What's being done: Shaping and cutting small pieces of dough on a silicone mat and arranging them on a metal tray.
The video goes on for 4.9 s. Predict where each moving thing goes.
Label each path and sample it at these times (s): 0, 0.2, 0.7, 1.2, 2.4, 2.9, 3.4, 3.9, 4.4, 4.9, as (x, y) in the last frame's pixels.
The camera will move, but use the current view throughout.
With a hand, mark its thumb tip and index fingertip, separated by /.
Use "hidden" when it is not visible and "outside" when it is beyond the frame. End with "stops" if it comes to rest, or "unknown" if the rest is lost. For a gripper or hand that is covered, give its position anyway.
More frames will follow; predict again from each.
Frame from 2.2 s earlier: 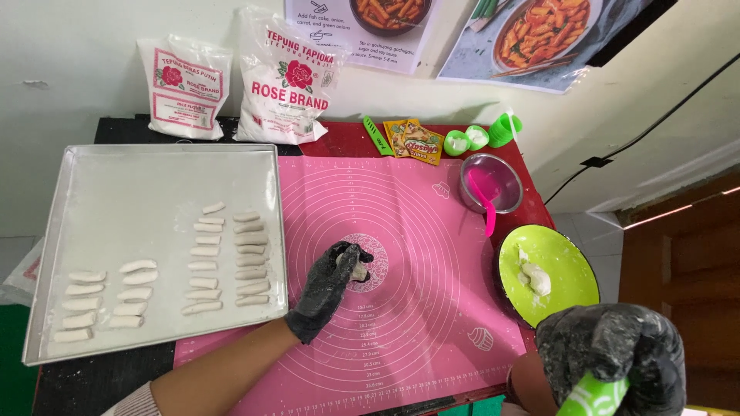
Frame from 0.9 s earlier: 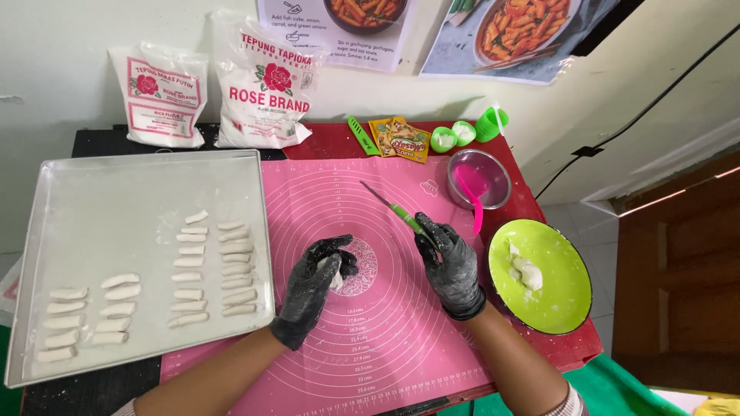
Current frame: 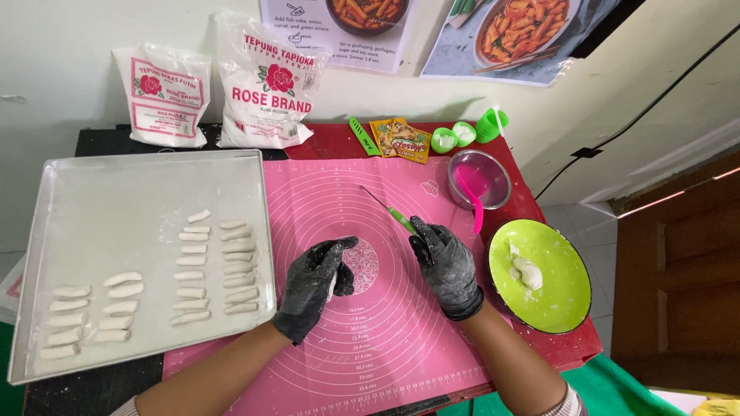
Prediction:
knife with green patterned handle: (397, 215) (382, 219) (388, 224) (391, 225) (397, 224) (395, 224) (401, 225) (427, 222) stops
piece of white dough: (332, 284) (333, 283) (320, 278) (327, 282) (355, 266) (369, 280) stops
left hand: (341, 245)/(352, 239) (338, 249)/(352, 243) (321, 248)/(344, 253) (332, 256)/(350, 263) (359, 278)/(354, 231) (378, 294)/(379, 256) (365, 300)/(399, 286) (368, 285)/(386, 260) (375, 293)/(390, 263) (370, 312)/(398, 288)
right hand: (413, 237)/(411, 220) (395, 250)/(398, 231) (392, 267)/(403, 235) (392, 268)/(406, 233) (403, 260)/(412, 218) (394, 267)/(406, 230) (400, 259)/(408, 216) (415, 252)/(430, 206) (411, 252)/(426, 219) (408, 250)/(420, 214)

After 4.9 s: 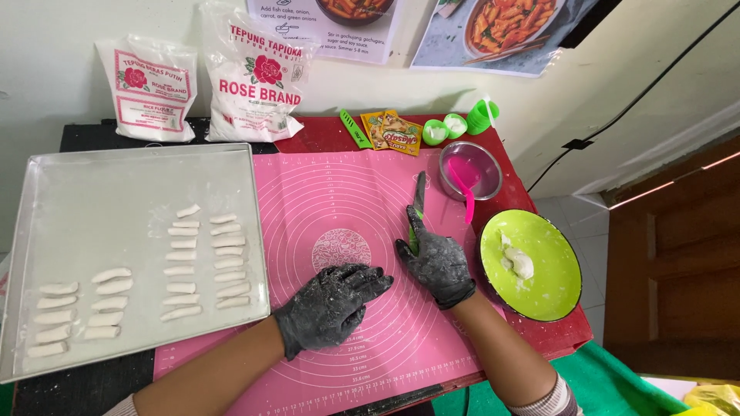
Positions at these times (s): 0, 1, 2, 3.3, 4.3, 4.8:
piece of white dough: (361, 277) (360, 272) (371, 252) (375, 262) (382, 282) (385, 293)
left hand: (363, 305)/(390, 280) (361, 282)/(355, 240) (366, 289)/(361, 243) (363, 278)/(359, 239) (321, 246)/(311, 216) (318, 244)/(318, 215)
right hand: (400, 243)/(413, 207) (376, 273)/(370, 251) (387, 254)/(369, 234) (388, 252)/(394, 219) (325, 253)/(317, 216) (385, 287)/(384, 249)

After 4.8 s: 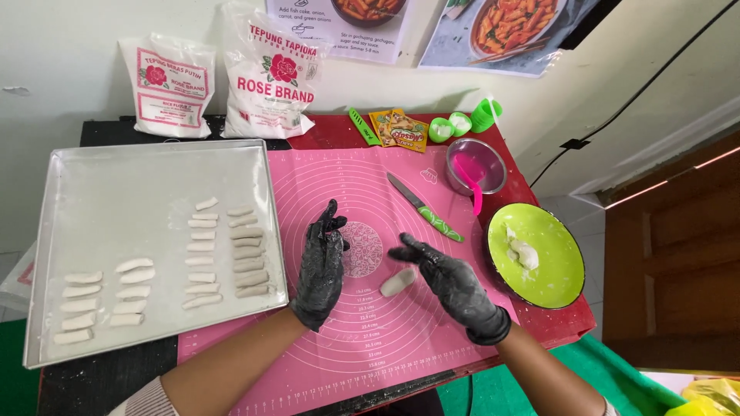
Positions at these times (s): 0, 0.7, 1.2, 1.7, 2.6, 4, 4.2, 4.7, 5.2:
piece of white dough: (398, 282) hidden hidden (397, 305) (355, 244) (359, 251) (358, 246) (391, 299) (368, 257)
left hand: (333, 235)/(332, 208) (316, 232)/(312, 213) (315, 233)/(303, 212) (316, 233)/(306, 215) (311, 231)/(310, 221) (313, 232)/(318, 230) (313, 230)/(318, 227) stops
right hand: (398, 277)/(395, 242) (312, 227)/(301, 193) (328, 263)/(316, 222) (391, 328)/(377, 282) (305, 208)/(304, 173) (317, 223)/(312, 187) (314, 212)/(311, 179) (375, 308)/(366, 268) (334, 238)/(341, 197)

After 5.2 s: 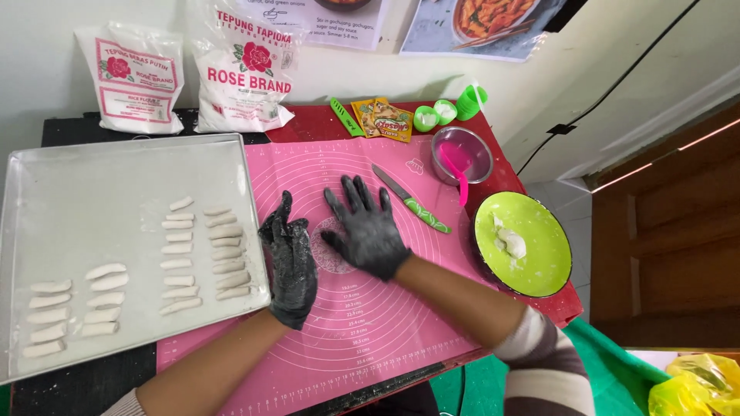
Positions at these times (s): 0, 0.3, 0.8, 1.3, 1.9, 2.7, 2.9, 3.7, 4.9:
piece of white dough: (355, 252) (344, 233) hidden hidden (348, 235) (380, 277) (358, 265) (361, 235) (355, 229)
left hand: (296, 232)/(304, 220) (299, 232)/(301, 217) (302, 231)/(295, 211) (303, 231)/(290, 205) (300, 231)/(291, 200) (303, 229)/(292, 203) (300, 229)/(289, 204) (300, 228)/(288, 203) (296, 230)/(274, 203)
right hand: (319, 235)/(325, 191) (299, 184)/(311, 149) (333, 254)/(329, 208) (352, 274)/(350, 229) (304, 193)/(313, 158) (359, 284)/(359, 240) (336, 254)/(338, 208) (306, 220)/(312, 178) (290, 211)/(296, 167)

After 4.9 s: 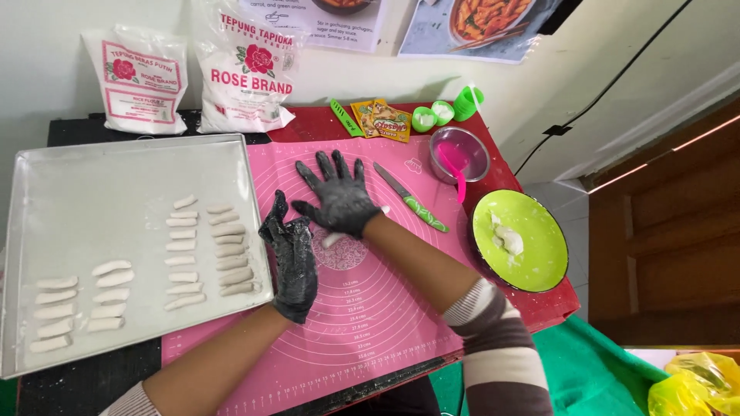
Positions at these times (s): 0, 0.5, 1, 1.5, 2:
piece of white dough: (355, 226) (361, 235) (385, 269) (367, 239) (358, 228)
right hand: (291, 209)/(297, 166) (305, 231)/(303, 183) (346, 287)/(351, 237) (308, 229)/(322, 187) (295, 205)/(310, 165)

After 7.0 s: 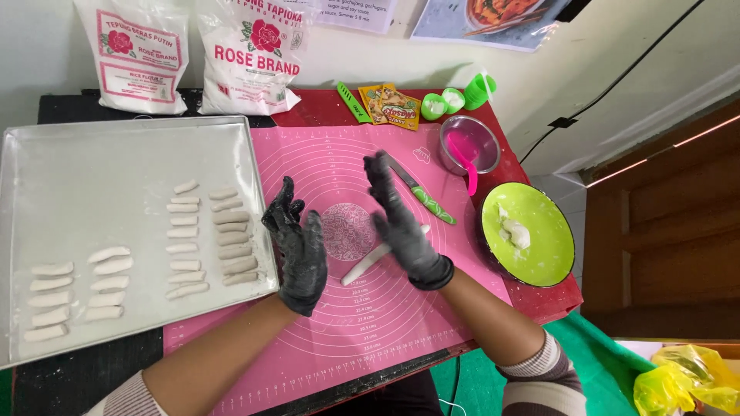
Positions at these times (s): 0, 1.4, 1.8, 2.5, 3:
left hand: (322, 210)/(289, 180) (398, 284)/(394, 279) (401, 322)/(397, 317) (371, 262)/(385, 256) (375, 269)/(377, 225)
right hand: (357, 221)/(363, 169) (440, 217)/(432, 159) (395, 200)/(378, 167) (463, 170)/(451, 187) (425, 187)/(405, 188)

